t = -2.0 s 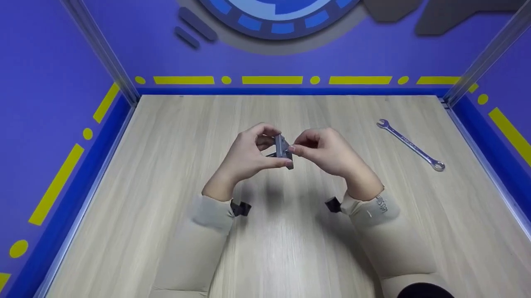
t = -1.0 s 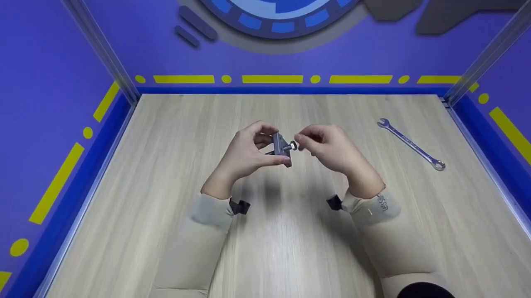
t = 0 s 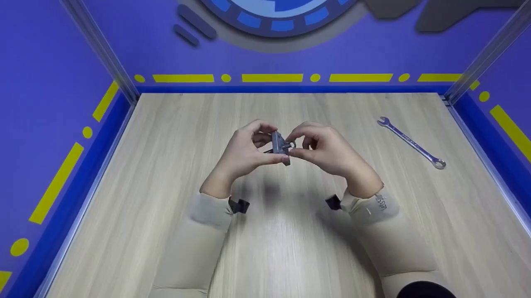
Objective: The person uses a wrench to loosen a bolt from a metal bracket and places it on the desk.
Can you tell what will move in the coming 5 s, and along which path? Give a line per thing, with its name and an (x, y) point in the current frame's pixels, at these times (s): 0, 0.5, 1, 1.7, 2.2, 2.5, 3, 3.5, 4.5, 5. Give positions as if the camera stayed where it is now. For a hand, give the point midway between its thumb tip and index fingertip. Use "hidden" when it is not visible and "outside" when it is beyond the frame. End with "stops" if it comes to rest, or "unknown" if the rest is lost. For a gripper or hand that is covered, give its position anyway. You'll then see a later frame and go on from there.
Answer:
right hand: (291, 150) (293, 151) (292, 148) (301, 148) (297, 154) (300, 155) (306, 149) (303, 156) (305, 154) (300, 154)

